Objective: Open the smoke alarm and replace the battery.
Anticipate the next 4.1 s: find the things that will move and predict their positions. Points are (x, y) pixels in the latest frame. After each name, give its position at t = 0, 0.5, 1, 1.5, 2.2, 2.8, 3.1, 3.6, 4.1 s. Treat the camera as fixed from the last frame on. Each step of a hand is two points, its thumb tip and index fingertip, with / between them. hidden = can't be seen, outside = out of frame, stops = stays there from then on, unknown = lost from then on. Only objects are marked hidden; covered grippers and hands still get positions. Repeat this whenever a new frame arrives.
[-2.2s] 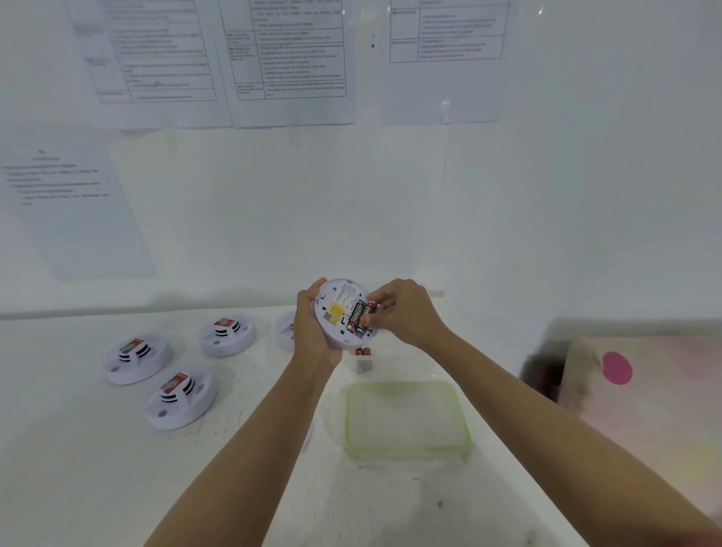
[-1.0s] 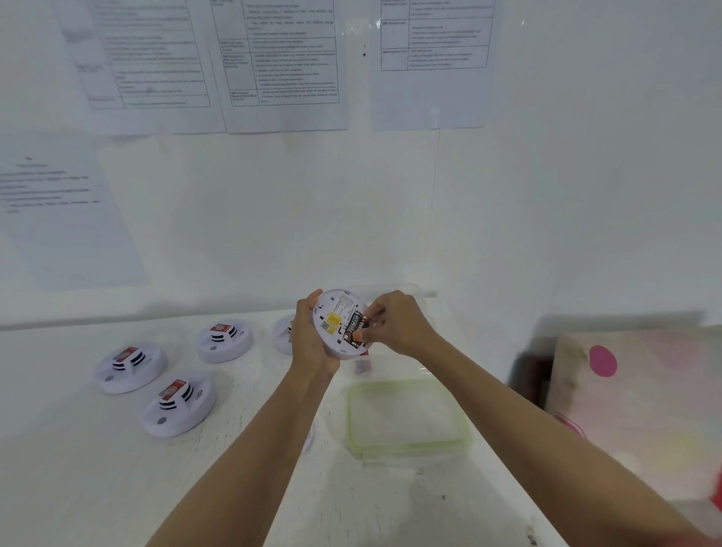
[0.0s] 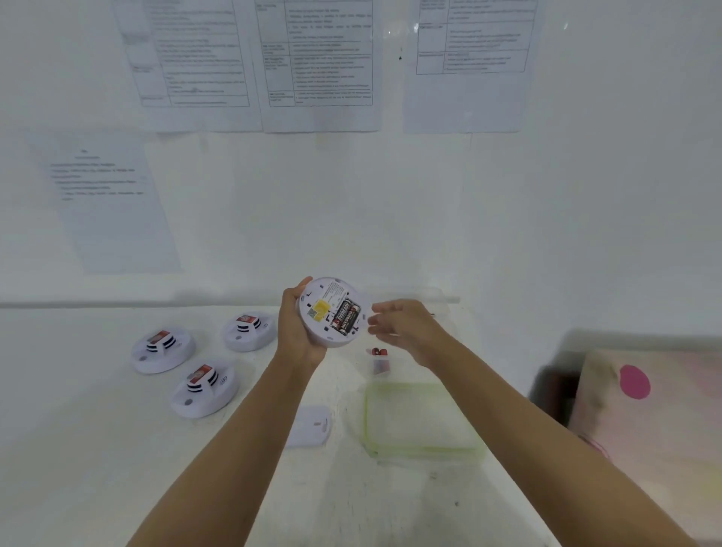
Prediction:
white round smoke alarm: (332, 311) (252, 342) (255, 346) (279, 333) (283, 325) (286, 323) (286, 326) (289, 323) (306, 327)
white mounting plate: (307, 426) (259, 424) (255, 347) (236, 329) (253, 324) (258, 323) (256, 325) (258, 322) hidden
black battery: (350, 318) (270, 350) (272, 355) hidden hidden hidden hidden hidden hidden
left hand: (309, 286)/(320, 288) (227, 312)/(241, 308) (238, 315)/(251, 315) (268, 302)/(282, 306) (266, 292)/(279, 299) (268, 290)/(279, 297) (268, 295)/(276, 294) (271, 294)/(277, 292) (308, 305)/(311, 290)
right hand: (376, 319)/(368, 311) (278, 449)/(284, 396) (277, 356)/(295, 319) (261, 345)/(279, 305) (279, 345)/(285, 300) (282, 340)/(295, 297) (278, 341)/(299, 306) (276, 328)/(297, 301) (318, 296)/(297, 309)

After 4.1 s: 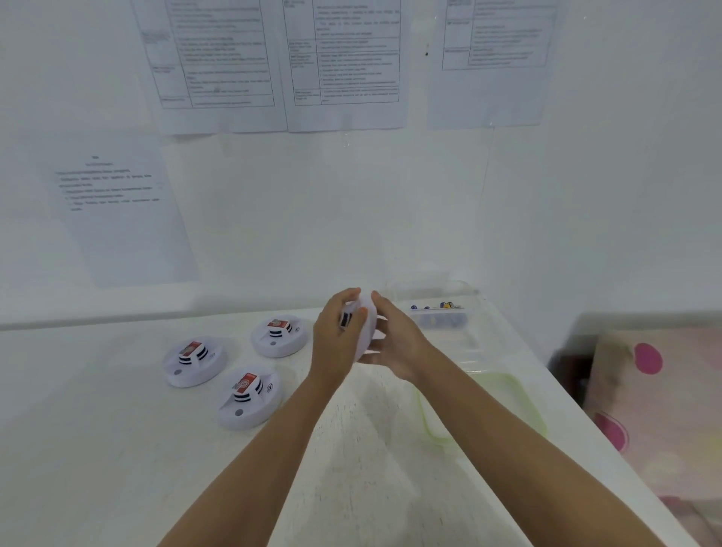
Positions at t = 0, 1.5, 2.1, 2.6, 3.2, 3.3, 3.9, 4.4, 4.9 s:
white round smoke alarm: (359, 327) (340, 361) (350, 369) (352, 372) (351, 380) stops
left hand: (359, 304)/(361, 289) (330, 359)/(339, 332) (335, 372)/(344, 344) (336, 371)/(343, 348) (331, 380)/(342, 358) (330, 383)/(344, 360) (329, 380)/(345, 359) (329, 380)/(343, 359) (327, 381)/(340, 362)
right hand: (370, 295)/(348, 309) (340, 390)/(337, 335) (348, 390)/(345, 347) (351, 392)/(347, 349) (372, 363)/(359, 359) (373, 376)/(361, 362) stops

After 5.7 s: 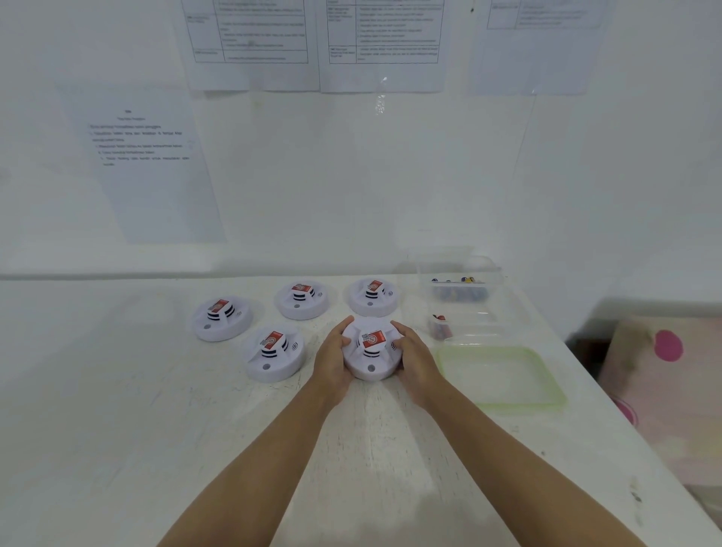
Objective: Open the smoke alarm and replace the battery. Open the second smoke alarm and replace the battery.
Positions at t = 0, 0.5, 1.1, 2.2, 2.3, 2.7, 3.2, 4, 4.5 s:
white round smoke alarm: (372, 295) (372, 295) (372, 295) (372, 295) (375, 292) (376, 293) (377, 274) (435, 247) (449, 265)
white mounting plate: hidden hidden hidden hidden hidden hidden hidden (440, 248) (450, 265)
left hand: (349, 337)/(358, 326) (357, 333)/(349, 321) (356, 342)/(371, 339) (370, 298)/(357, 283) (375, 290)/(356, 275) (389, 296)/(362, 276) (399, 272)/(369, 258) (417, 217)/(450, 232) (431, 241)/(458, 247)
right hand: (392, 345)/(379, 328) (396, 339)/(388, 322) (397, 347)/(396, 326) unknown

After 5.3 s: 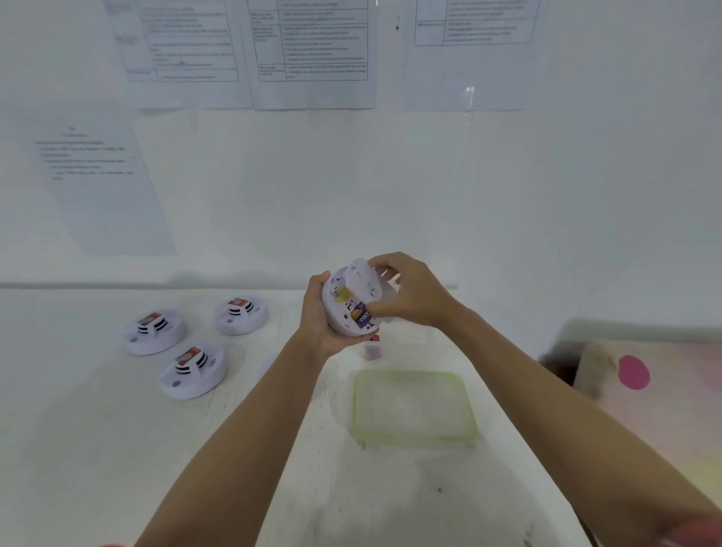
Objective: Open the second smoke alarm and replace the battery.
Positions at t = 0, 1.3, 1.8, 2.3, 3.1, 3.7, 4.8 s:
white round smoke alarm: (350, 302) (366, 291) (368, 287) (356, 281) stops
white mounting plate: (367, 281) (403, 403) stops
blue and yellow battery: (364, 312) (386, 294) (384, 291) (369, 287) (373, 286) (376, 289) (383, 338)
blue and yellow battery: (358, 316) (379, 293) (379, 289) (364, 284) (368, 283) (368, 286) (371, 289)
left hand: (338, 273)/(371, 281) (346, 269)/(380, 272) (353, 265)/(378, 271) (344, 259)/(362, 271) (347, 260)/(368, 268) (343, 256)/(367, 261) (335, 261)/(357, 254)
right hand: (363, 311)/(363, 269) (372, 300)/(387, 300) (368, 299)/(381, 290) (364, 302)/(369, 283) (369, 296)/(376, 294) (375, 288)/(375, 283) (362, 296)/(368, 279)

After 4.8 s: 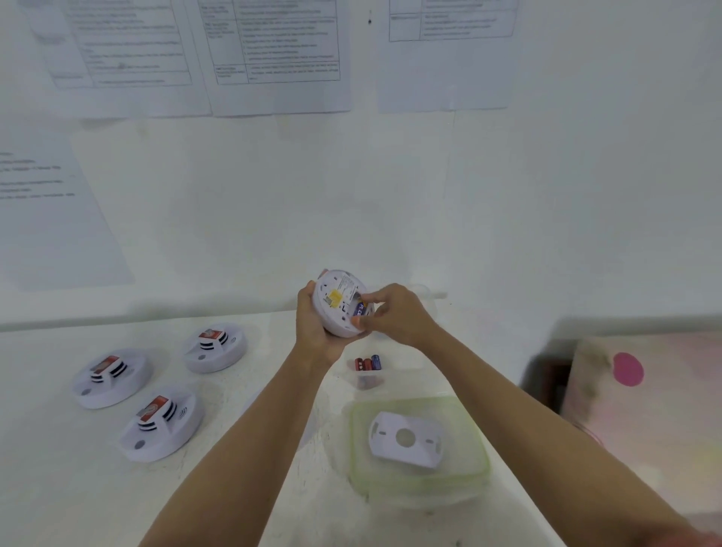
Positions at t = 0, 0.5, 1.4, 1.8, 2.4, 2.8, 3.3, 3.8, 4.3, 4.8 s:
white round smoke alarm: (341, 302) (342, 310) (346, 311) (330, 311) (330, 302) (331, 280) (333, 283) (334, 307) (329, 331) (327, 331)
blue and yellow battery: (360, 310) (360, 319) (364, 312) (394, 357) (385, 363) stops
blue and yellow battery: hidden hidden hidden hidden hidden (370, 317) (370, 307) (359, 304) (346, 332) (341, 334)
left hand: (317, 282)/(342, 272) (330, 281)/(352, 285) (332, 283)/(348, 289) (307, 286)/(317, 284) (310, 278)/(328, 279) (311, 259)/(330, 255) (312, 262)/(328, 259) (311, 281)/(341, 283) (309, 299)/(334, 305) (302, 301)/(330, 304)
right hand: (351, 321)/(355, 300) (353, 335)/(361, 315) (352, 321)/(370, 303) (394, 360)/(393, 349) (391, 303)/(381, 299) (377, 316)/(366, 301) (365, 318)/(368, 306) (351, 321)/(355, 293) (342, 349)/(341, 328) (329, 337)/(342, 318)

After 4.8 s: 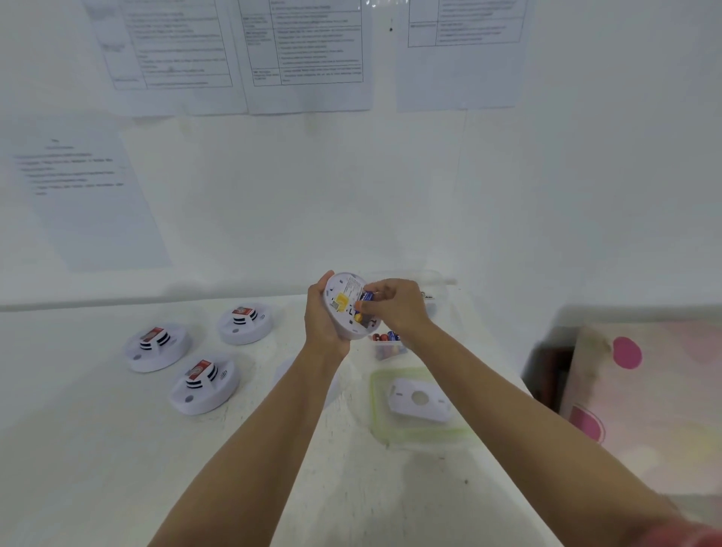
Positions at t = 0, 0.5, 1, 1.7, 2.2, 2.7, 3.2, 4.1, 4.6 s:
white round smoke alarm: (351, 305) (358, 301) (356, 298) (357, 295) (352, 278) (350, 278) (345, 279) (342, 322) (351, 320)
blue and yellow battery: (363, 307) (370, 307) (368, 303) (368, 298) (359, 279) (357, 279) (352, 279) (353, 324) (363, 323)
blue and yellow battery: hidden hidden hidden hidden (396, 298) (379, 302) (381, 275) (365, 322) (372, 323)
left hand: (329, 277)/(353, 281) (337, 276)/(354, 278) (339, 272)/(360, 278) (337, 273)/(356, 276) (330, 257)/(348, 256) (331, 259)/(349, 257) (325, 259)/(347, 254) (322, 294)/(344, 296) (334, 293)/(354, 297)
right hand: (354, 308)/(364, 293) (366, 311)/(373, 306) (370, 314)/(370, 298) (368, 303)/(368, 299) (401, 289)/(394, 282) (377, 304)/(371, 299) (379, 279)/(385, 267) (361, 343)/(359, 318) (369, 340)/(374, 314)

